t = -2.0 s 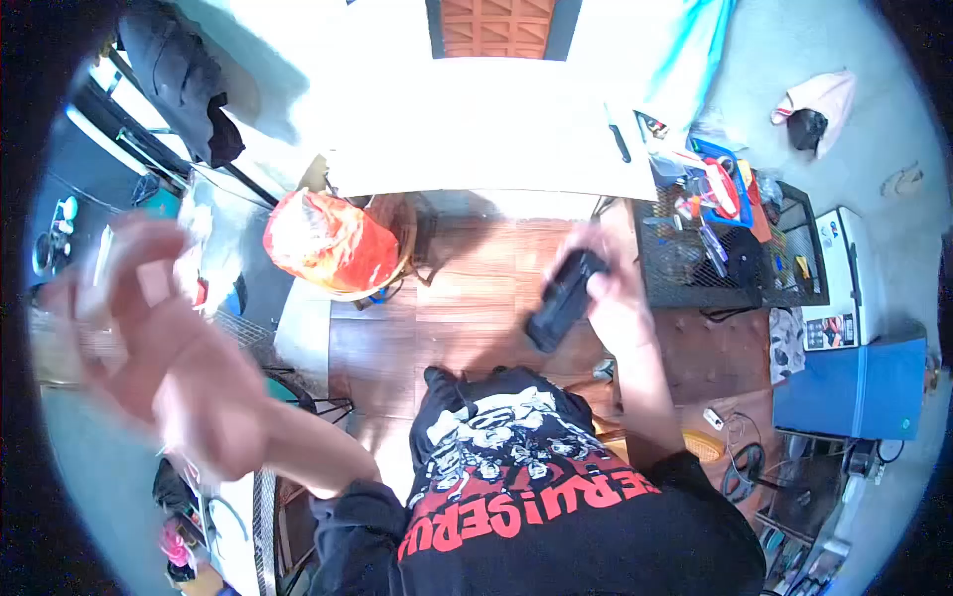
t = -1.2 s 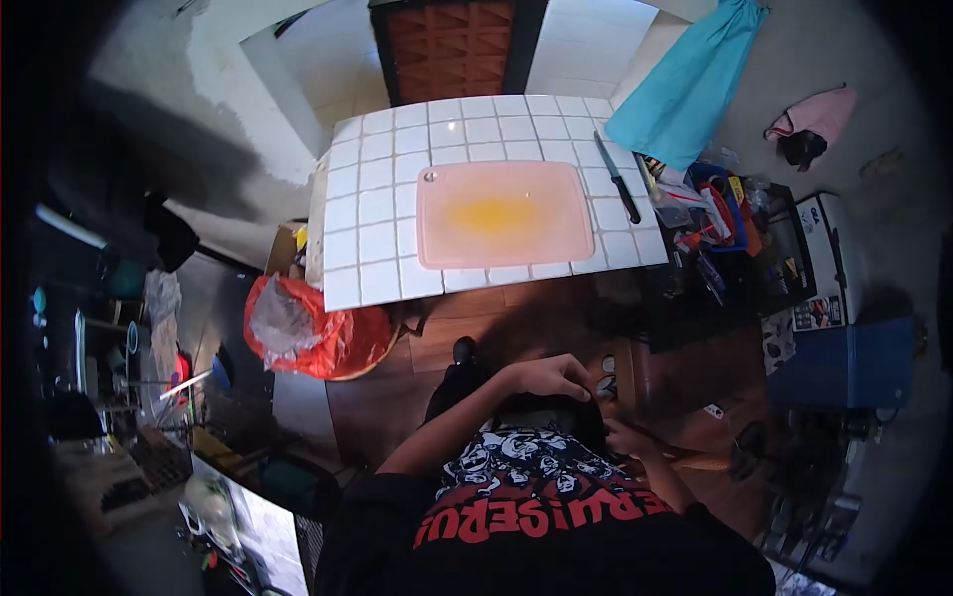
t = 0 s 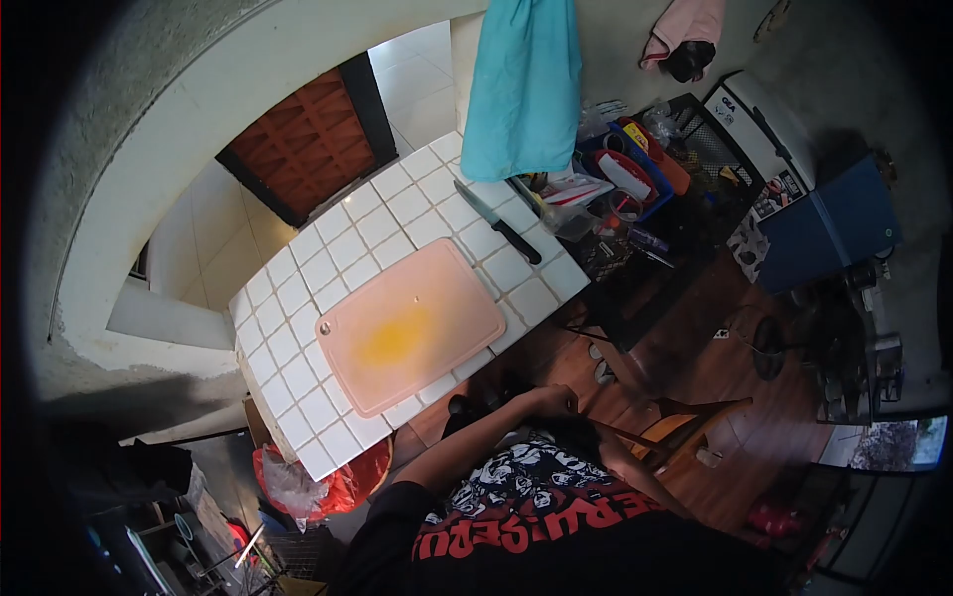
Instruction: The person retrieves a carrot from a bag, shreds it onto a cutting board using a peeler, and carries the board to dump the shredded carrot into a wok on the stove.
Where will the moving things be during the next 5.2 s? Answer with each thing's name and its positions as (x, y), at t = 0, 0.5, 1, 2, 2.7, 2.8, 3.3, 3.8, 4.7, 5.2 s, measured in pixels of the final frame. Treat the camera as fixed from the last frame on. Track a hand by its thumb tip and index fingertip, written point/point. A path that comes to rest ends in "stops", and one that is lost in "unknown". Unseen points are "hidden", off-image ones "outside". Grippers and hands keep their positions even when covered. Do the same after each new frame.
white tissue: (622, 176) (622, 176) (622, 176) (614, 178) (650, 172) (624, 213) (451, 270) (360, 276) (284, 254) (354, 332)
left hand: (570, 419)/(570, 414) (455, 346)/(457, 344) (424, 300)/(418, 297) (599, 285)/(595, 285) (594, 263)/(591, 258) (606, 239)/(588, 212) (284, 378)/(247, 350) (162, 525)/(105, 486) unknown
right hand: (578, 435)/(575, 427) (589, 427)/(582, 422) (570, 419)/(564, 424) (628, 182)/(627, 179) (660, 166)/(660, 162) (637, 205)/(635, 196) (433, 284)/(417, 243) (265, 447)/(210, 408) (221, 461)/(174, 421) (177, 464)/(136, 420)

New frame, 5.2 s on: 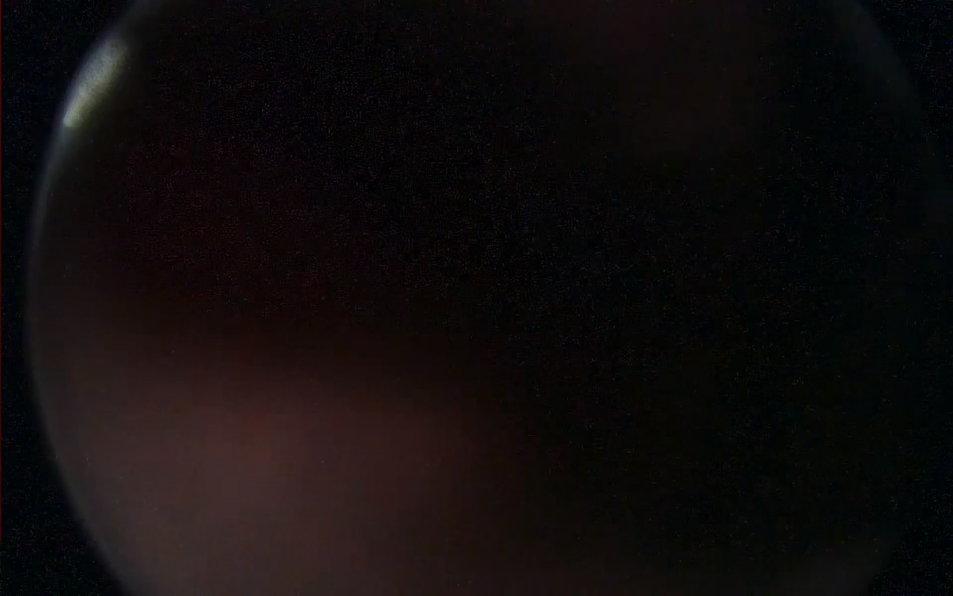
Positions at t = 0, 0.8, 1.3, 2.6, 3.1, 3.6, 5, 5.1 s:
white tissue: (611, 346) (556, 374) hidden hidden (330, 555) hidden hidden hidden
left hand: outside/(219, 314) (526, 369)/(561, 349) (524, 445)/(516, 441) (425, 542)/(400, 530) (333, 565)/(315, 558) (241, 522)/(234, 518) (282, 435)/(287, 436) (281, 417)/(283, 416)
right hand: (630, 426)/(676, 353) (555, 390)/(561, 376) (601, 457)/(606, 455) (404, 500)/(424, 515) (322, 548)/(321, 549) (153, 378)/(148, 365) (311, 407)/(309, 391) (321, 398)/(321, 382)

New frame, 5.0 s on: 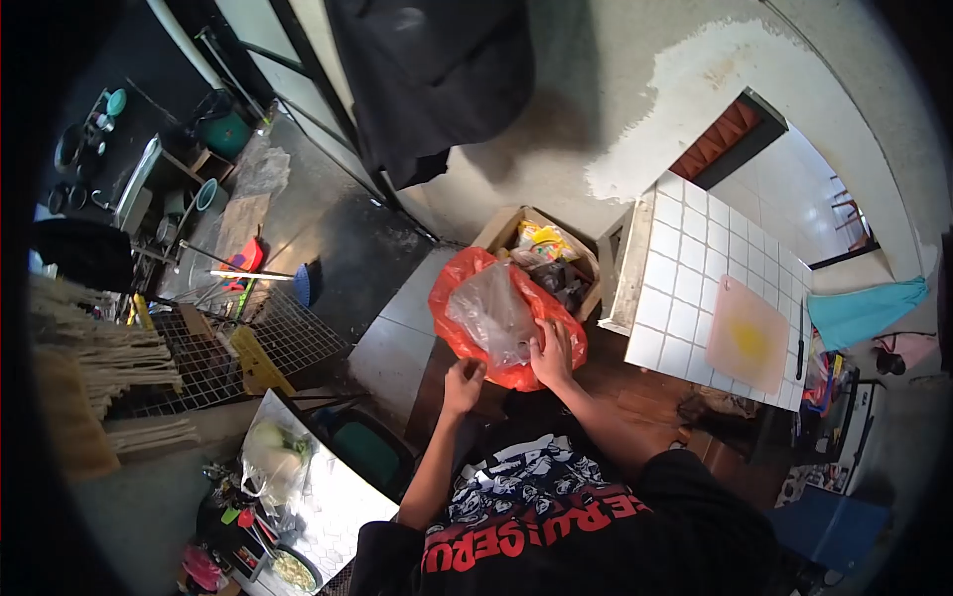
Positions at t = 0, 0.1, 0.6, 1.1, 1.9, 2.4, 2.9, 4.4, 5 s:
black plastic bag: (558, 280) (558, 280) (553, 278) (544, 271) (524, 256) (518, 262) (517, 261) (546, 274) (546, 274)
carrot: hidden hidden hidden (581, 267) (581, 267) (564, 290) (564, 291) (565, 279) (544, 359)
left hand: (482, 364)/(481, 366) (495, 343)/(490, 341) (524, 342)/(521, 327) (533, 274)/(537, 263) (527, 273)/(524, 266) (494, 259)/(495, 257) (495, 259)/(498, 255) (532, 275)/(534, 270) (545, 321)/(540, 324)
right hand: (534, 340)/(540, 323) (541, 334)/(547, 316) (559, 298)/(581, 284) (552, 291)/(557, 282) (538, 277)/(545, 259) (538, 297)/(544, 294) (544, 295)/(551, 295) (548, 302)/(548, 300) (552, 375)/(535, 385)

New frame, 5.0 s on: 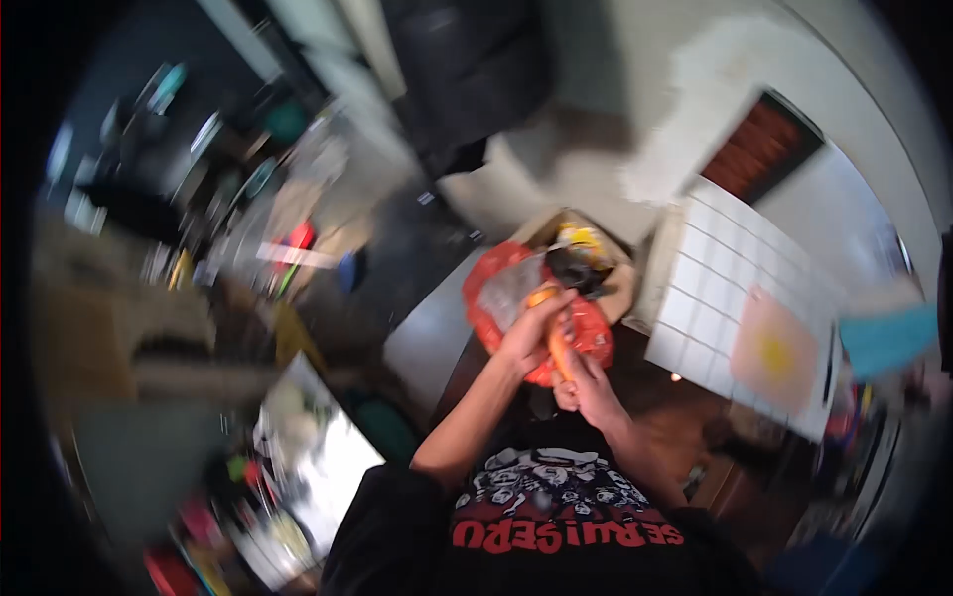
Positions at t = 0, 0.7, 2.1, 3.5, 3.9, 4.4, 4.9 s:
carrot: (554, 332) (436, 527) (294, 476) (302, 389) (296, 418) (301, 447) (305, 464)
left hand: (560, 300)/(556, 302) (426, 489)/(423, 496) (309, 488)/(295, 494) (295, 459)/(294, 458) (266, 454)/(265, 450) (302, 468)/(299, 463) (238, 483)/(235, 482)
right hand: (565, 357)/(548, 366) (473, 499)/(469, 485) (321, 468)/(307, 458) (324, 399)/(323, 394) (318, 423)/(317, 417) (320, 451)/(320, 444) (326, 471)/(324, 455)

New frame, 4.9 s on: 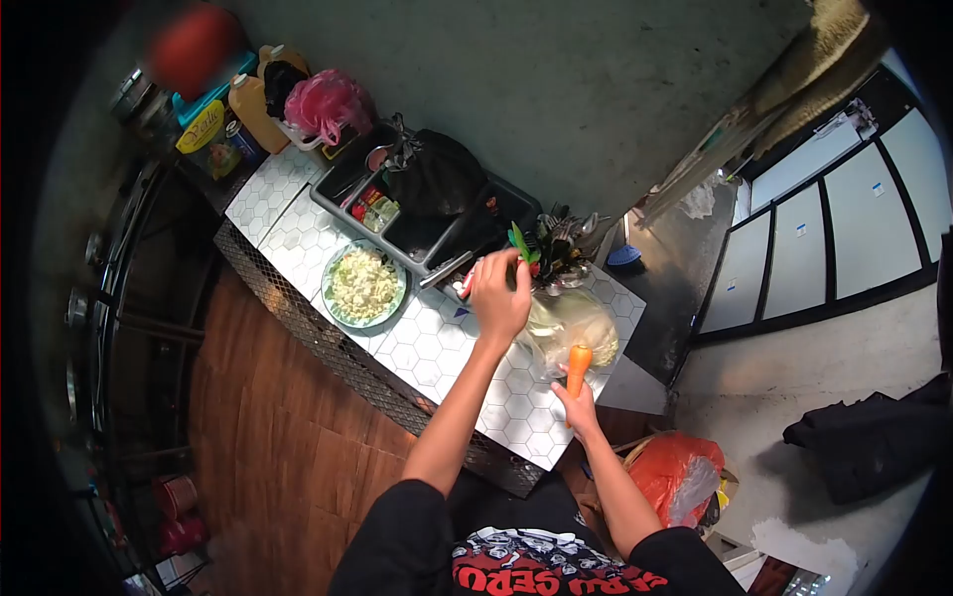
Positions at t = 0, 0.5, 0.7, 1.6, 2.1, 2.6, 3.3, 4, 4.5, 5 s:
carrot: (576, 372) (613, 354) (608, 347) (598, 363) (614, 374) (624, 391) (594, 455) outside outside outside
left hand: (527, 266)/(522, 256) (574, 239)/(558, 231) (560, 260)/(547, 239) (549, 259)/(535, 243) (524, 242)/(507, 228) (511, 249)/(500, 245) (610, 409)/(608, 426) outside outside outside
right hand: (553, 385)/(560, 368) (584, 355)/(595, 349) (581, 347)/(596, 340) (575, 362)/(586, 358) (593, 369)/(600, 371) (605, 386)/(613, 385) (595, 478)/(576, 480) outside outside outside

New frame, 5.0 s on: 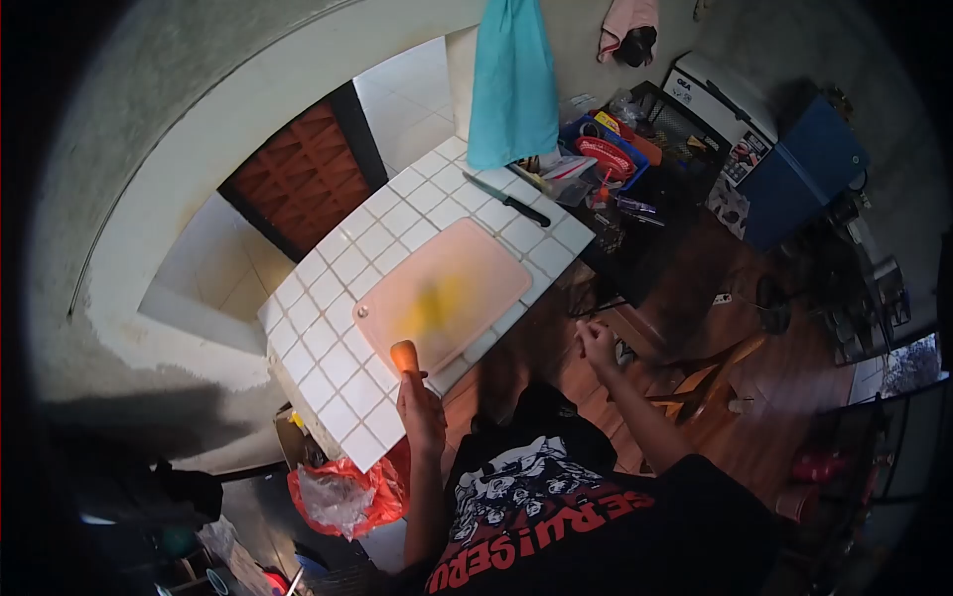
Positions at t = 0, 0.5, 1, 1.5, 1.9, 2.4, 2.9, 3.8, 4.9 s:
carrot: (408, 370) (446, 310) (450, 289) (409, 277) (401, 290) (395, 285) (423, 303) (432, 315) (424, 315)
dark Y-shaped vegetable peeler: hidden hidden hidden (461, 273) (447, 290) (449, 288) (448, 282) (443, 289) (429, 289)
left hand: (403, 374)/(426, 373) (435, 307)/(455, 306) (442, 285)/(456, 285) (427, 275)/(425, 277) (427, 291)/(414, 291) (423, 291)/(407, 283) (413, 307)/(428, 303) (422, 324)/(432, 326) (419, 324)/(424, 329)
right hand: (577, 321)/(576, 338) (585, 230)/(593, 238) (627, 229)/(623, 237) (476, 278)/(477, 269) (461, 292)/(458, 286) (462, 284)/(456, 289) (457, 275)/(464, 269) (445, 282)/(457, 273) (434, 285)/(445, 273)

